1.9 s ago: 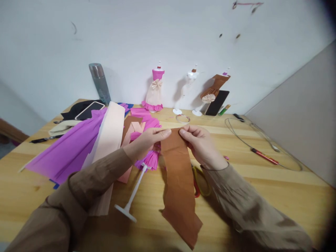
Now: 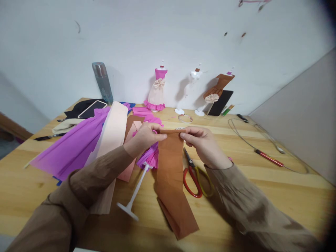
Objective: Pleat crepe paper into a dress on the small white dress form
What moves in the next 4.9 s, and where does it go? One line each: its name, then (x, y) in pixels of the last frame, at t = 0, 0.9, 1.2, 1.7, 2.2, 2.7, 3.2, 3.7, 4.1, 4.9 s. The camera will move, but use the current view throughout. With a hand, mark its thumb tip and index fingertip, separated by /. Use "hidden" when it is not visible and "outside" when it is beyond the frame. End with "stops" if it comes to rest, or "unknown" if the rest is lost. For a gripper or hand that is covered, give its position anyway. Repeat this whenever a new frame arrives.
brown crepe paper strip: (171, 179) (172, 175) (171, 174) stops
left hand: (169, 136)/(168, 137) (174, 133)/(164, 141) (171, 136)/(159, 139) (173, 139)/(167, 140) unknown

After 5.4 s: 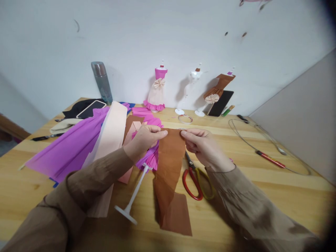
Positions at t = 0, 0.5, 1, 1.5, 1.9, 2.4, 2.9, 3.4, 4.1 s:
brown crepe paper strip: (169, 175) (174, 171) (173, 170) (176, 169) (171, 172) (166, 171) stops
left hand: (171, 132)/(155, 140) (181, 147)/(177, 141) (179, 145)/(171, 142) (176, 149)/(170, 152) (177, 143)/(173, 139) (171, 142)/(161, 140) (170, 138)/(166, 139) (171, 135)/(164, 139) (172, 130)/(169, 132)
right hand: (179, 132)/(186, 141) (184, 125)/(190, 138) (179, 133)/(174, 131) (186, 128)/(183, 131) (176, 134)/(171, 140) (173, 140)/(172, 128) (178, 135)/(178, 135) (181, 132)/(182, 136) (183, 131)/(184, 134)

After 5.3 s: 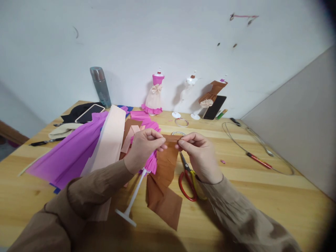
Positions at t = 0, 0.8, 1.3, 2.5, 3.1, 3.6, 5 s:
left hand: (166, 140)/(162, 140) (167, 140)/(165, 138) (168, 141)/(163, 138) (167, 142)/(166, 136) (164, 139)/(165, 136) (166, 139)/(164, 139) (170, 145)/(168, 143)
right hand: (176, 141)/(183, 142) (177, 141)/(181, 139) (177, 140)/(181, 140) (176, 141)/(182, 138) (177, 140)/(177, 137) (177, 140)/(177, 138) (180, 145)/(182, 142)

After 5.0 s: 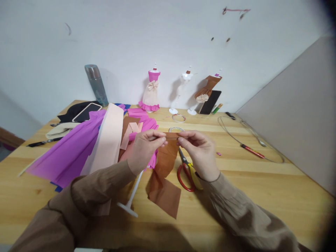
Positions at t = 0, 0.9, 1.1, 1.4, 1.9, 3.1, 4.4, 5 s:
brown crepe paper strip: (166, 164) (167, 165) (167, 165) (166, 162) (167, 165) (166, 163) (165, 160) (163, 157)
left hand: (168, 138)/(166, 137) (167, 139)/(169, 137) (166, 139)/(167, 138) (168, 138)/(164, 137) (169, 139)/(165, 138) (164, 140)/(166, 135) (168, 139)/(164, 139) (166, 132)/(160, 132)
right hand: (178, 138)/(179, 135) (180, 139)/(180, 136) (180, 139)/(179, 137) (178, 140)/(179, 139) (178, 141)/(181, 141) (178, 140)/(176, 136) (178, 142)/(181, 142) (175, 150)/(176, 150)

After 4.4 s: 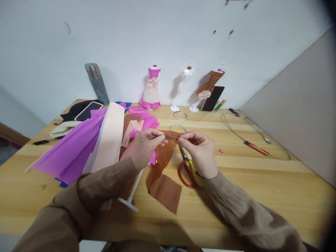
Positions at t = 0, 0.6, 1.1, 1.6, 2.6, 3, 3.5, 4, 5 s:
brown crepe paper strip: (165, 157) (162, 153) (178, 160) (185, 163) (177, 152) (179, 152) (181, 153) (182, 152) (179, 150)
red and yellow handled scissors: (188, 169) (188, 169) (188, 169) (192, 175) (202, 150) (227, 153) stops
left hand: (168, 136)/(163, 136) (165, 129)/(159, 128) (173, 134)/(164, 134) (184, 154)/(177, 154) (170, 136)/(165, 136) (174, 140)/(170, 140) (175, 144)/(173, 143) (177, 146)/(175, 144) (175, 145)/(175, 139)
right hand: (177, 138)/(181, 139) (174, 146)/(176, 147) unknown

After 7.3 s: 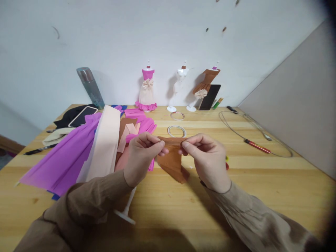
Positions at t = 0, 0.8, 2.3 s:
left hand: (166, 142)/(160, 144) (168, 150)/(162, 138) (167, 147)/(164, 151)

